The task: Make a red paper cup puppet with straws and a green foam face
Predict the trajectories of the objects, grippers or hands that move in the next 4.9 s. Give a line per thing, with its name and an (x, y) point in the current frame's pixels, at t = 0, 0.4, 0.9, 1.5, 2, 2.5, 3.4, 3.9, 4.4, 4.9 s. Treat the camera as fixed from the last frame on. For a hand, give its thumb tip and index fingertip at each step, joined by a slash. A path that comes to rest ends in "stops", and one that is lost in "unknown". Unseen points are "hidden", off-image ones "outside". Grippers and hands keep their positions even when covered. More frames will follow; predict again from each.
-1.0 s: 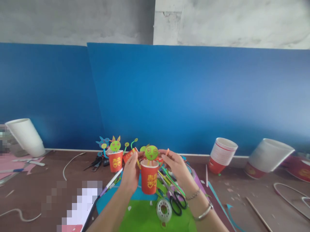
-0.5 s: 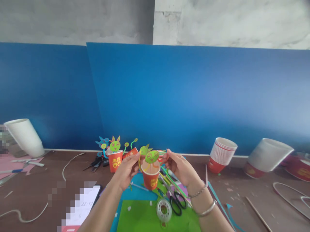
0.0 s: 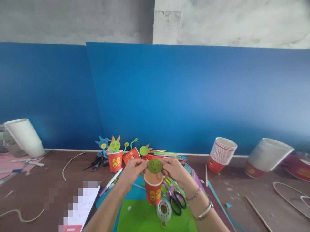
red paper cup puppet with green face and straws: (154, 187) (153, 186) (149, 186) (143, 179) (142, 182) (141, 179) (141, 191) (143, 180) (138, 172) (138, 172)
clear round tape dispenser: (164, 210) (164, 210) (164, 210) (164, 210) (167, 194) hidden hidden (170, 187) stops
thin roll of double-sided tape: (187, 169) (187, 169) (187, 169) (187, 169) (187, 169) (187, 169) (187, 169) (187, 169) (181, 169) (181, 169)
small green foam ear piece: hidden hidden hidden hidden (159, 211) (159, 211) (159, 200) (159, 171) (151, 165) (155, 170)
left hand: (151, 160)/(146, 171) (146, 156)/(146, 168) (151, 165)/(151, 165) (144, 162)/(140, 165) (143, 165)/(139, 166) (143, 168)/(140, 162) (141, 164)/(141, 162) (144, 159)/(143, 151) (154, 163)/(153, 169) (155, 169)/(153, 167)
right hand: (158, 163)/(162, 171) (160, 153)/(163, 167) (153, 160)/(158, 171) (161, 189)/(160, 190) (170, 204)/(164, 189) (171, 196)/(168, 199) (166, 201)/(161, 204) (161, 173)/(161, 173) (182, 168)/(179, 172) (191, 178)/(184, 179)

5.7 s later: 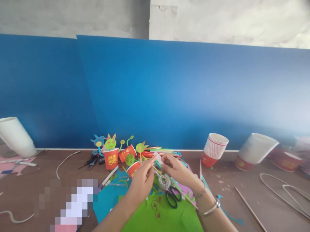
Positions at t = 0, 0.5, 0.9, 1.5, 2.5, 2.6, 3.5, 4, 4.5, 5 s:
thin roll of double-sided tape: (158, 160) (157, 158) (157, 159) (154, 158) (163, 159) (181, 167) stops
left hand: (155, 169)/(158, 157) (154, 169)/(159, 159) (153, 169)/(158, 165) (152, 166)/(152, 169) (152, 162)/(152, 161) (153, 163)/(153, 162) (148, 164)/(146, 149) (151, 167)/(148, 154) (150, 166)/(147, 154) (152, 166)/(146, 156)
right hand: (162, 164)/(163, 166) (158, 164)/(160, 167) (157, 165)/(158, 168) (156, 167)/(153, 169) (156, 159)/(156, 165) (154, 160)/(155, 165) (154, 167)/(152, 171) (155, 167)/(152, 171) stops

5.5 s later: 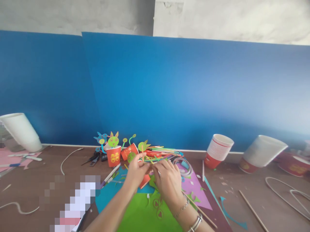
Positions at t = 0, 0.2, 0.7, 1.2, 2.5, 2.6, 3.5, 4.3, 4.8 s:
small green foam ear piece: (151, 164) (151, 163) (156, 161) stops
left hand: (154, 162)/(147, 154) (154, 164)/(148, 154) (155, 164)/(150, 156) (154, 162)/(154, 167) stops
right hand: (156, 166)/(153, 171) (156, 165)/(153, 161) (157, 164)/(157, 166) (155, 163)/(155, 166) (158, 164)/(157, 172) stops

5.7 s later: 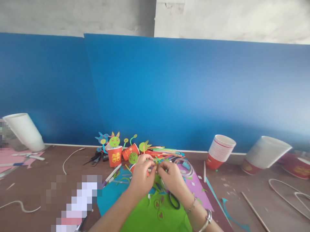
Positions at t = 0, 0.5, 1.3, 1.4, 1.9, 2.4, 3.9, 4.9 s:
red paper cup puppet with green face and straws: (134, 164) (134, 164) (134, 164) (142, 175) (149, 176) (163, 193) (164, 189) (161, 188)
small green foam ear piece: (156, 163) (152, 161) (157, 165) (160, 163) (163, 159) (163, 164) (161, 164) (158, 162)
left hand: (154, 167)/(156, 171) (149, 163)/(150, 165) (150, 165)/(152, 167) (137, 156)/(138, 152) (139, 156)/(138, 151) (157, 173)/(158, 159) (159, 170)/(159, 173) (156, 167)/(155, 167)
right hand: (160, 169)/(159, 175) (160, 173)/(164, 184) (160, 166)/(160, 171) (161, 163)/(162, 167) (164, 159)/(163, 161) (166, 162)/(162, 164) (166, 171)/(160, 161) (166, 170)/(159, 159)

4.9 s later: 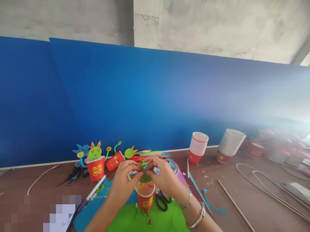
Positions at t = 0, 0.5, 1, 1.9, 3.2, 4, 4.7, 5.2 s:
red paper cup puppet with green face and straws: (145, 193) (139, 183) (134, 183) (129, 182) (120, 176) stops
thin roll of double-sided tape: (171, 166) (171, 166) (171, 166) (171, 166) (171, 166) (166, 166) (147, 161) (146, 165)
small green foam ear piece: (145, 211) (145, 211) (145, 211) (145, 211) (146, 188) (142, 173) (146, 169) (142, 170)
left hand: (141, 172)/(140, 172) (131, 162)/(130, 167) (124, 164)/(120, 158) (121, 162)/(121, 156) unknown
right hand: (150, 173)/(143, 163) (152, 165)/(145, 159) unknown

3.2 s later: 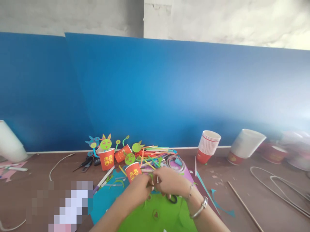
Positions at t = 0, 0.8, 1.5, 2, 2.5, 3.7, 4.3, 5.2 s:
thin roll of double-sided tape: (176, 164) (174, 163) (155, 156) (154, 160) (152, 154) (153, 158) (165, 157) (177, 164)
small green foam ear piece: (153, 182) (149, 167) (153, 164) (149, 165) (147, 163) (148, 164) (142, 160) (146, 163)
right hand: (160, 186)/(156, 193) (180, 169)/(176, 169) (160, 164)/(160, 166) (155, 166)/(155, 170) (156, 164)/(152, 167) (153, 165)/(151, 168) (164, 157)/(161, 159) (152, 159)/(152, 163)

